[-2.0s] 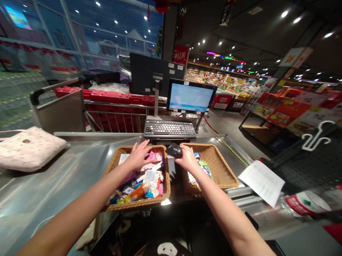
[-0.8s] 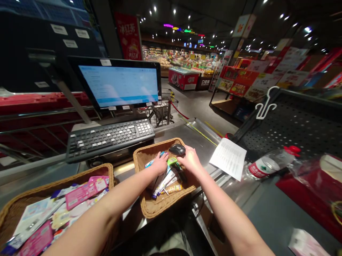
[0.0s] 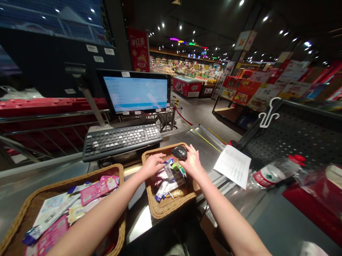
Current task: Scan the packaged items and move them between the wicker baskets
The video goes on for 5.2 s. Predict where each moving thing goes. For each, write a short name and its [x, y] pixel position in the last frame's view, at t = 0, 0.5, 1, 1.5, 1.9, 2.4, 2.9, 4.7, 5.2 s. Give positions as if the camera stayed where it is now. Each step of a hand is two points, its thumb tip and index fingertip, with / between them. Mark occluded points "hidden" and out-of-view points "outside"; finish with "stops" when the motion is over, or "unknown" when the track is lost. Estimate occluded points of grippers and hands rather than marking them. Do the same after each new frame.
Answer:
black handheld barcode scanner: [180, 152] [163, 155] [156, 160] [152, 163] [141, 165] [125, 177] [120, 182] [175, 156] [180, 152]
white stick pack with blue ends: [164, 185] [147, 168] [148, 166] [141, 155] [130, 156] [119, 160] [112, 171] [87, 193] [87, 193]
left hand: [164, 165]/[165, 167] [135, 166]/[136, 168] [137, 170]/[140, 172] [128, 160]/[134, 158] [115, 158]/[123, 156] [100, 167]/[109, 163] [81, 183]/[93, 177] [164, 180]/[167, 179] unknown
right hand: [181, 161]/[180, 152] [167, 164]/[164, 154] [161, 170]/[157, 160] [157, 173]/[152, 163] [146, 175]/[141, 165] [134, 189]/[126, 175] [128, 196]/[121, 184] [178, 164]/[176, 158] [181, 161]/[180, 155]

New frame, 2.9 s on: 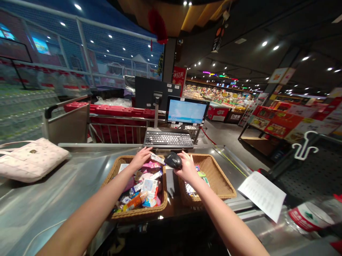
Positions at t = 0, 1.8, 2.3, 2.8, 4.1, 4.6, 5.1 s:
black handheld barcode scanner: [173, 160] [206, 159] [210, 157] [208, 158] [198, 153] [192, 153] [190, 152]
white stick pack with blue ends: [158, 159] [136, 171] stops
white stick pack with blue ends: [198, 184] [198, 184] [198, 184] [195, 183] [187, 149] [182, 147] [179, 146]
left hand: [151, 154]/[153, 155] [193, 176]/[195, 177] unknown
right hand: [177, 170]/[174, 162] [207, 166]/[206, 161] [210, 164]/[209, 160] [208, 165]/[208, 158] [200, 160]/[199, 153] [195, 160]/[193, 152] [192, 160]/[190, 151]

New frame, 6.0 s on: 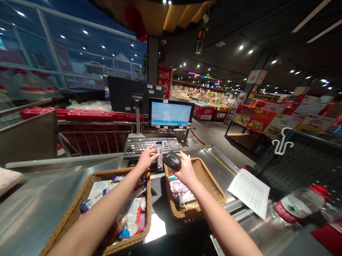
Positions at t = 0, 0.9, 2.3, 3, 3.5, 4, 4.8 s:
black handheld barcode scanner: [172, 161] [164, 163] [156, 170] [180, 161] [192, 160] [197, 161] [196, 158]
white stick pack with blue ends: [159, 156] [146, 159] [139, 180] [146, 173] stops
left hand: [158, 154]/[156, 156] [145, 158]/[143, 162] [136, 179]/[135, 181] [165, 174]/[165, 172] [183, 190]/[183, 178] [178, 199]/[183, 182] [179, 193]/[183, 183]
right hand: [174, 169]/[171, 159] [167, 171]/[164, 162] [161, 178]/[156, 169] [183, 170]/[179, 161] [194, 168]/[192, 159] [198, 168]/[197, 159] [198, 165]/[197, 157]

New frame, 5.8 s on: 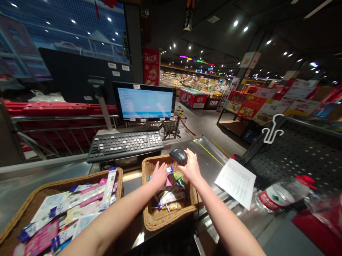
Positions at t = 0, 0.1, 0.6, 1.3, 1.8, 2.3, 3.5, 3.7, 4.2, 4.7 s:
black handheld barcode scanner: [178, 156] [179, 157] [178, 156] [174, 158] [177, 158] [172, 157] [121, 167] [119, 167] [117, 168] [113, 173]
flat pink packet: [169, 181] [169, 178] [166, 169] [160, 160] [160, 155] [150, 156] [89, 164] [88, 165] [84, 166] [77, 173]
left hand: [165, 186]/[168, 173] [166, 185]/[168, 171] [163, 174]/[164, 165] [159, 166]/[158, 156] [160, 163]/[158, 152] [148, 162]/[147, 151] [90, 169]/[92, 155] [88, 170]/[90, 155] [84, 172]/[87, 156] [76, 179]/[79, 164]
right hand: [180, 165]/[179, 154] [180, 165]/[180, 154] [179, 165]/[179, 154] [176, 167]/[174, 158] [178, 166]/[177, 157] [173, 166]/[173, 156] [124, 178]/[121, 165] [123, 178]/[120, 167] [121, 179]/[117, 169] [117, 184]/[111, 174]

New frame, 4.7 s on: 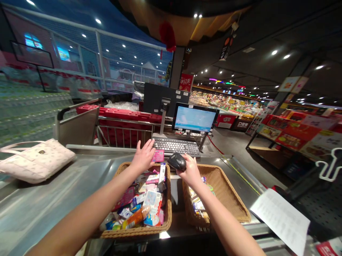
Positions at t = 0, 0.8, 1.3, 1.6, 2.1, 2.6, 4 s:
black handheld barcode scanner: [177, 162] [170, 169] [166, 172] [173, 171] [204, 170] [223, 172] [223, 171]
flat pink packet: [158, 156] [147, 171] [143, 176] stops
left hand: [154, 160]/[156, 151] [142, 175]/[145, 167] [138, 181]/[140, 172] [150, 170]/[151, 163] [186, 178]/[187, 172] [208, 190]/[208, 191] unknown
right hand: [179, 171]/[176, 163] [173, 177]/[169, 170] [169, 181]/[166, 175] [177, 180]/[173, 174] [208, 179]/[206, 172] [224, 179]/[223, 170] [224, 179]/[223, 168]

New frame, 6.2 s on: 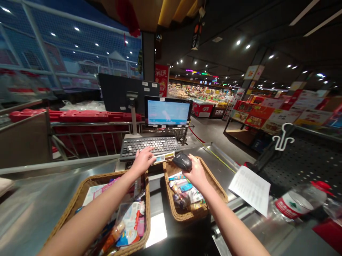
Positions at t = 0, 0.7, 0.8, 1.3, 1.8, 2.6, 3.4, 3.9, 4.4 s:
black handheld barcode scanner: [182, 162] [166, 169] [165, 170] [163, 174] [160, 177] [144, 188] [179, 171] [202, 162] [206, 161]
long white and yellow snack packet: [164, 157] [153, 159] [152, 159] [149, 162] [141, 166] [122, 192] [110, 201] stops
left hand: [155, 158]/[154, 162] [142, 160]/[141, 164] [141, 160]/[140, 165] [137, 164]/[136, 169] [126, 170]/[126, 175] [104, 196]/[104, 201] [156, 180]/[156, 180] [188, 177]/[188, 174] [194, 185]/[195, 178]
right hand: [185, 170]/[183, 161] [169, 179]/[164, 170] [168, 179]/[164, 170] [167, 184]/[163, 174] [164, 188]/[160, 178] [149, 198]/[144, 189] [181, 180]/[179, 171] [204, 171]/[204, 160] [207, 168]/[207, 158]

